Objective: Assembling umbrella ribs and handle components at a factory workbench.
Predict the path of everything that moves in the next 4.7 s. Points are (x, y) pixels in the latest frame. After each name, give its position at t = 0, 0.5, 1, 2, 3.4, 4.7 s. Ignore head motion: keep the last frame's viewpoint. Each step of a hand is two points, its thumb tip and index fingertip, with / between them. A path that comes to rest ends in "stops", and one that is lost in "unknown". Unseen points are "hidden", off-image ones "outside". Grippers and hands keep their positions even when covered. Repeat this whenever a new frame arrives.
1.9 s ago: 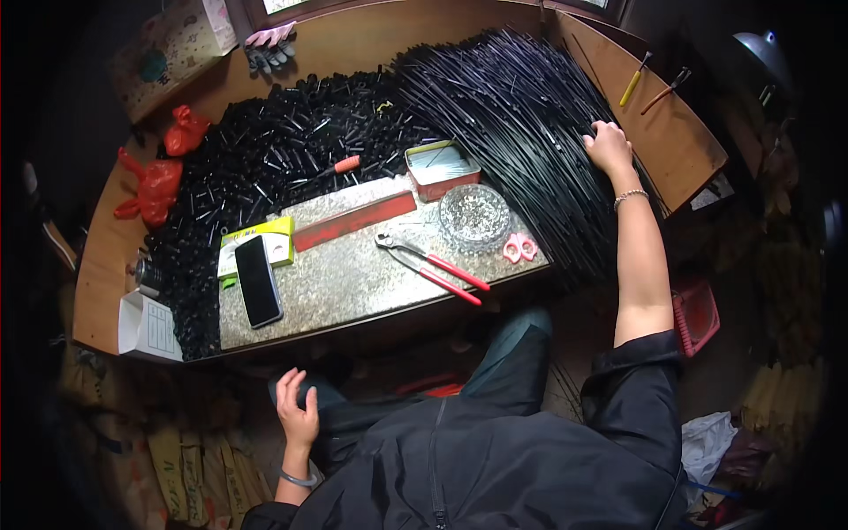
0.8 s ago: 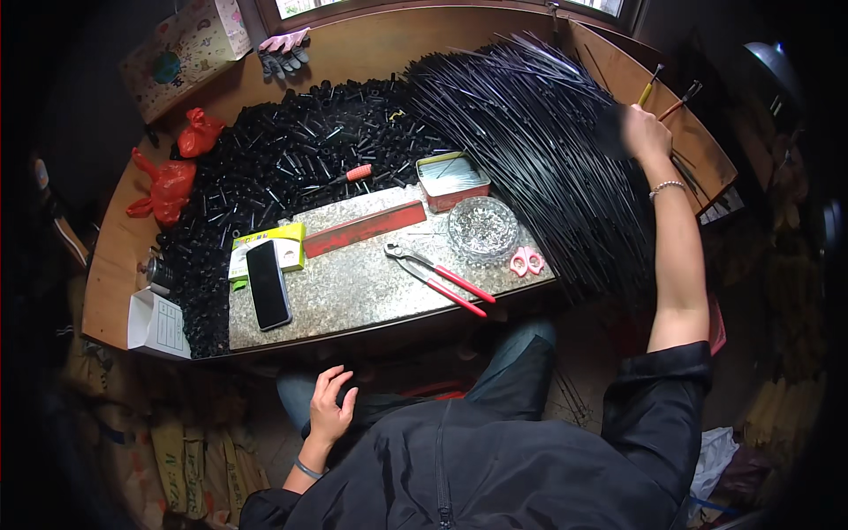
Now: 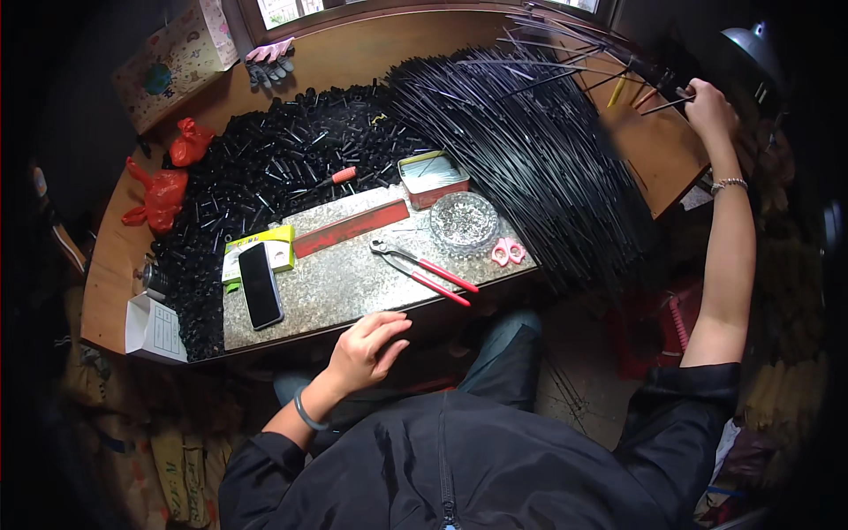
bundle of black umbrella ribs: (623, 64) (606, 74) (414, 124) (321, 240) (367, 308) (366, 315)
left hand: (405, 344)/(407, 325) (472, 181)/(413, 96) (515, 199)/(497, 129) (334, 235)/(343, 201) (379, 327)/(408, 310) (377, 325)/(408, 312)
right hand: (693, 96)/(693, 95) (702, 104)/(703, 98) (485, 133)/(470, 96) (437, 331)/(412, 330) (431, 172)/(433, 165) (363, 210)/(365, 208)

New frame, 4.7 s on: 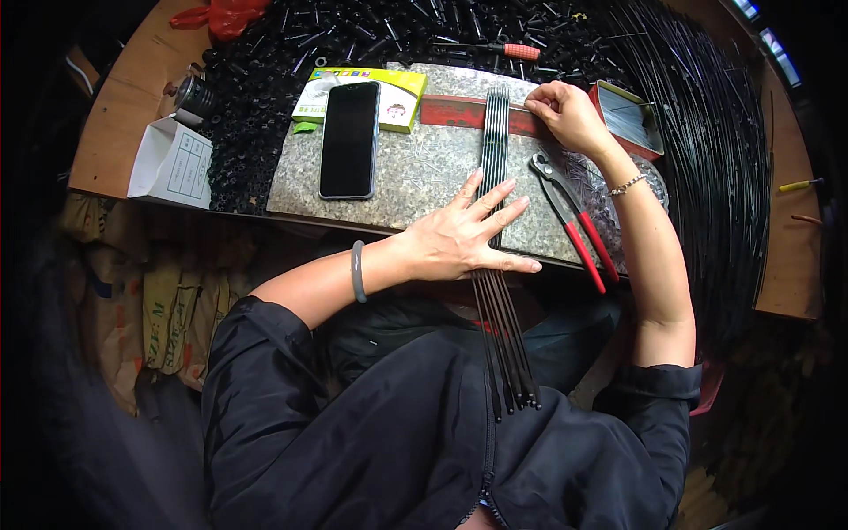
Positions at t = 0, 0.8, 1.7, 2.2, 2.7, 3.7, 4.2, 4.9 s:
bundle of black umbrella ribs: (488, 238) (491, 238) (491, 234) (491, 233) (490, 232) (491, 234) (492, 234) (499, 212)
thin metal wire: (519, 105) (509, 98) (502, 96) hidden hidden hidden hidden hidden
right hand: (530, 105)/(532, 103) (522, 102)/(524, 97) (510, 91)/(503, 71) (612, 118)/(614, 115) (529, 93)/(527, 93) (521, 94)/(518, 93) (516, 93)/(508, 86) unknown

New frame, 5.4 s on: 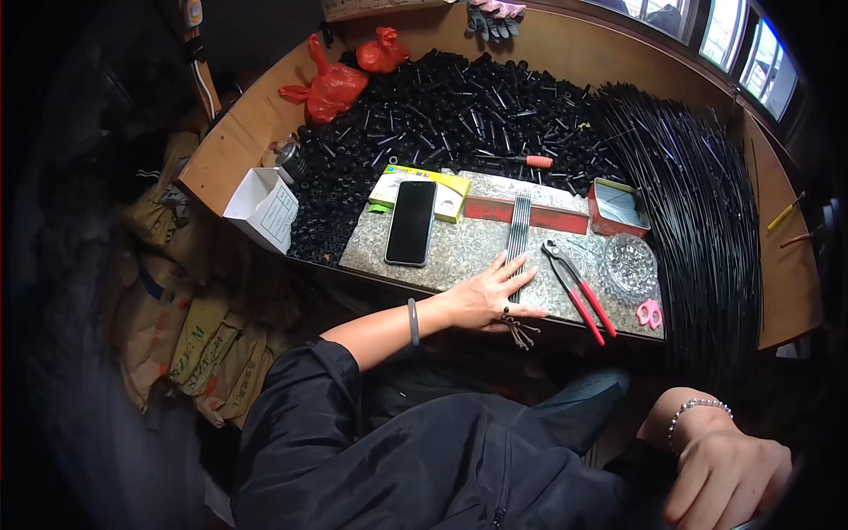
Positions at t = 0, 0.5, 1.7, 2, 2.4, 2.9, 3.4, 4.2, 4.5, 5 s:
bundle of black umbrella ribs: (513, 281) (513, 276) (519, 281) (512, 283) (521, 283) (521, 290) (519, 290) (551, 332) (604, 405) (573, 394)
thin metal wire: hidden hidden hidden hidden (572, 310) (560, 317) (545, 322) hidden hidden hidden
left hand: (511, 329)/(548, 313) (514, 338)/(544, 298) (544, 322)/(558, 305) (538, 319)/(546, 302) (542, 321)/(551, 304) (551, 335)/(553, 311) (538, 338)/(543, 312) (523, 310)/(544, 255) (537, 365)/(532, 366) (580, 392)/(588, 370)

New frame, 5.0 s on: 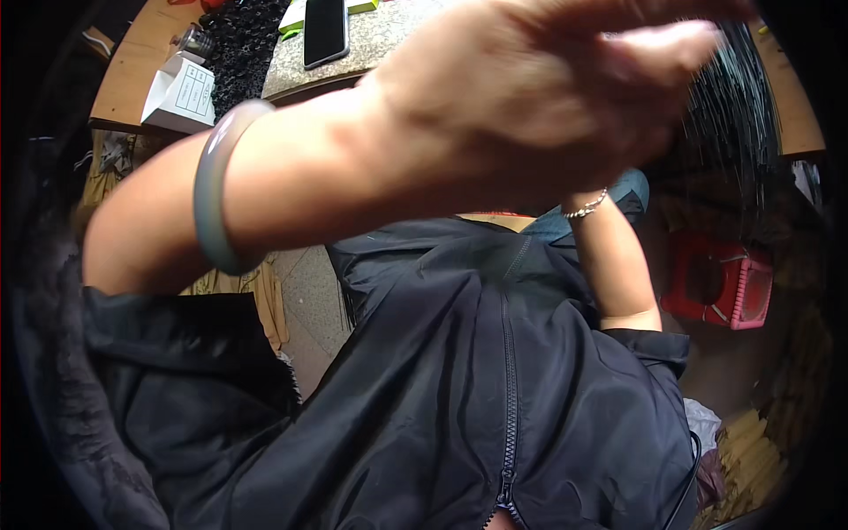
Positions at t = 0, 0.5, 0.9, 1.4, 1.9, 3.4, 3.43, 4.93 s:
bundle of black umbrella ribs: (572, 118) (509, 98) (492, 238) (507, 208) (508, 213) (481, 234) stops
black plastic umbrella runner: hidden hidden hidden hidden hidden (423, 68) (425, 65) (412, 97)
small black plastic top notch: hidden hidden hidden hidden hidden (463, 58) (464, 57) (474, 75)
thin metal wire: hidden hidden (523, 84) (546, 76) (545, 81) (506, 84) stops
thin metal wire: hidden hidden (529, 94) (550, 85) (550, 90) (500, 95) stops
left hand: (575, 78)/(571, 40) outside outside outside outside (455, 59)/(477, 50) (455, 59)/(479, 53) (469, 103)/(471, 78)
right hand: (472, 111)/(473, 67) (515, 116)/(475, 116) (521, 92)/(491, 115) (541, 82)/(512, 102) (543, 88)/(511, 108) (493, 117)/(471, 118) (491, 118)/(469, 116) (484, 116)/(471, 117)

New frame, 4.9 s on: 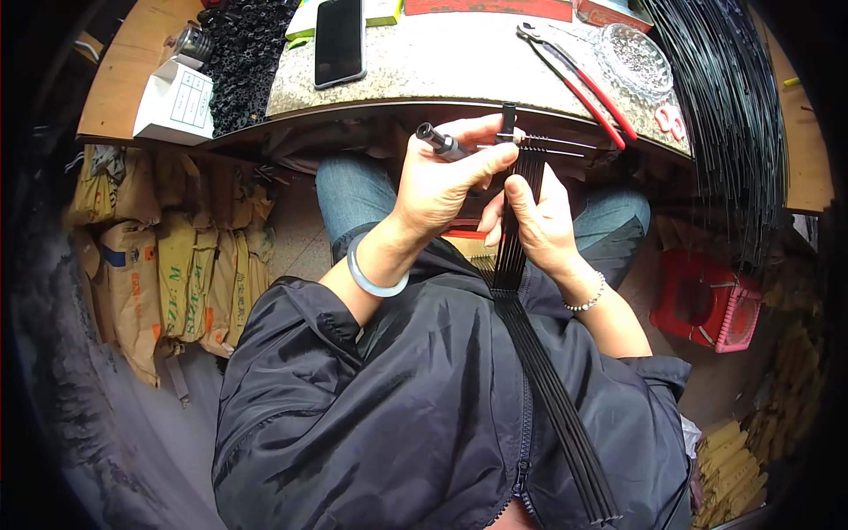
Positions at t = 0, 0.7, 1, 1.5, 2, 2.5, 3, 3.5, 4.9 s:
black plastic umbrella runner: (439, 139) (449, 133) (451, 133) (464, 129) (467, 130) (456, 120) (447, 123) (416, 104) (508, 92)
thin metal wire: (546, 139) (547, 138) (529, 135) (530, 136) (533, 139) (531, 136) (515, 138) (508, 143) (517, 134)
left hand: (500, 155)/(503, 123) (496, 153)/(503, 145) (502, 156)/(508, 154) (498, 141)/(510, 149) (504, 142)/(525, 152) (502, 147)/(506, 141) (495, 150)/(501, 146) (460, 109)/(474, 108) (508, 90)/(524, 90)
right hand: (516, 175)/(498, 166) (534, 164)/(491, 186) (528, 163)/(486, 196) (558, 165)/(529, 156) (577, 127)/(556, 126) (538, 170)/(485, 216) (530, 165)/(481, 223) (527, 166)/(495, 223) (529, 163)/(497, 218)

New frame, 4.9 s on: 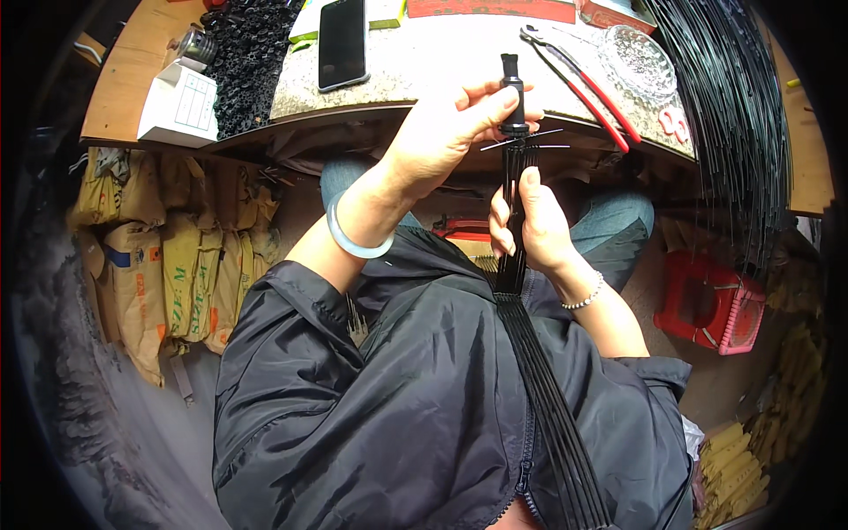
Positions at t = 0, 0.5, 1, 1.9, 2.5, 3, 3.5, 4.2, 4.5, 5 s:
bundle of black umbrella ribs: (507, 298) (508, 297) (509, 296) (507, 296) (507, 298) (507, 295) (507, 295) (518, 181) (516, 145) (488, 137)
black plastic umbrella runner: (511, 95) (508, 91) (519, 96) (532, 112) (530, 113) (533, 111) (536, 117) (524, 58) (524, 37) (523, 56)
thin metal wire: (521, 138) (521, 139) (532, 139) (551, 140) (551, 145) (550, 139) hidden hidden hidden hidden
thin metal wire: (535, 147) (536, 147) (546, 146) (530, 154) (526, 155) (530, 153) (532, 159) (545, 145) (551, 139) (562, 128)
left hand: (512, 94)/(528, 94) (515, 113)/(525, 118) (528, 126)/(527, 127) (521, 169)/(544, 129) (510, 163)/(539, 122) (521, 177)/(542, 128) (519, 181)/(537, 140) (469, 96)/(529, 122) (474, 62)/(528, 75) (522, 107)/(519, 94)
right hand: (533, 167)/(501, 222) (531, 168)/(499, 221) (538, 167)/(504, 221) (548, 176)/(510, 231) (547, 179)/(510, 234) (550, 174)/(514, 231) (550, 181)/(517, 237) (542, 128)/(498, 174) (522, 127)/(503, 158) (512, 133)/(501, 119)

